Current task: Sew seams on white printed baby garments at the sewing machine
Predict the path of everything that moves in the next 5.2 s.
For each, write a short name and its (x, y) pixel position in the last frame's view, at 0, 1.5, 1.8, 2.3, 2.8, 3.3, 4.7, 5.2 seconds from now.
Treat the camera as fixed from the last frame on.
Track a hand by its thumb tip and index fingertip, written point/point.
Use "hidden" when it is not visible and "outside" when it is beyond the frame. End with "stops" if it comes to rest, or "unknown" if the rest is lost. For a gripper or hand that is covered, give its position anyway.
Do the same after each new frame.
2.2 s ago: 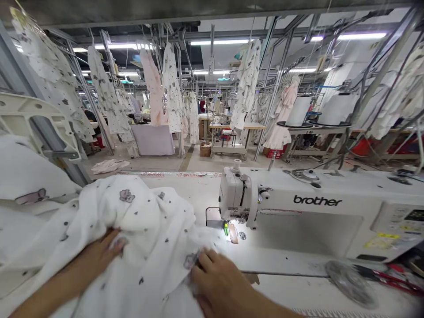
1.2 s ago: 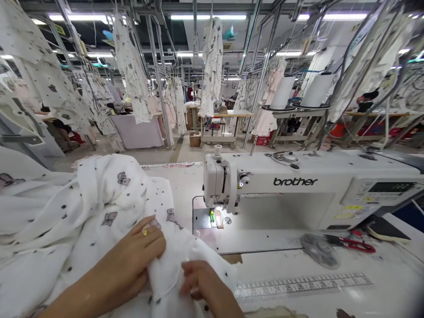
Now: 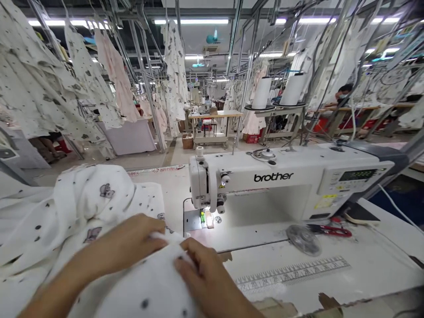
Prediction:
white printed baby garment: (89, 238) (92, 235) (95, 234) (95, 234) (96, 233) (96, 233) (133, 215) (138, 210)
left hand: (158, 242)/(151, 251) (174, 252)/(181, 257) (180, 264)/(189, 257) (188, 257)/(186, 259) (190, 272)/(189, 262) (190, 275)/(190, 262) unknown
right hand: (169, 267)/(172, 262) (182, 270)/(184, 267) (189, 274)/(197, 276) (195, 265)/(206, 277) (197, 278)/(196, 278) (205, 258)/(196, 255) (212, 239)/(212, 243) (212, 239)/(212, 243)

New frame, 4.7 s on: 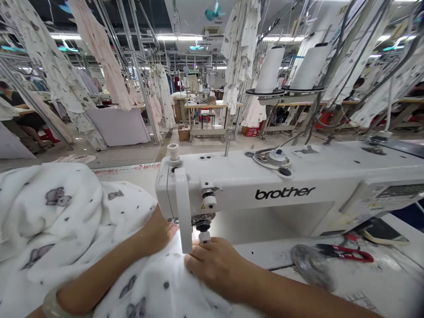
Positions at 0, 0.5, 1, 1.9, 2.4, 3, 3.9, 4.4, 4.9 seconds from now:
white printed baby garment: (83, 238) (94, 229) (87, 233) (75, 247) (87, 242) (93, 241) (95, 233) (92, 238) (90, 237)
right hand: (195, 264)/(195, 269) (196, 263)/(195, 269) (189, 300)/(180, 281) outside (185, 306)/(189, 266) outside/(187, 300) outside/(192, 301) (185, 306)/(191, 278) (196, 268)/(189, 250)

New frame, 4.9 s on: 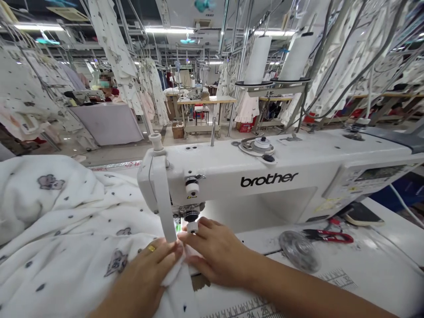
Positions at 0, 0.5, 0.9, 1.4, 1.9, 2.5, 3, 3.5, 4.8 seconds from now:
white printed baby garment: (73, 234) (66, 234) (71, 233) (67, 235) (70, 233) (61, 237) (58, 240) (56, 239) (54, 226)
left hand: (149, 276)/(185, 251) (158, 253)/(190, 237) (162, 251)/(175, 249) (164, 252)/(184, 242) (174, 253)/(179, 264) (165, 245)/(172, 249) (168, 251)/(176, 256) (165, 256)/(175, 262) (169, 233)/(178, 235)
right hand: (186, 259)/(180, 242) (184, 254)/(185, 233) (183, 299)/(187, 285) (180, 303)/(168, 297) (179, 312)/(166, 305) (185, 271)/(181, 257) (184, 260)/(190, 247) (186, 255)/(190, 258) (181, 252)/(186, 242)

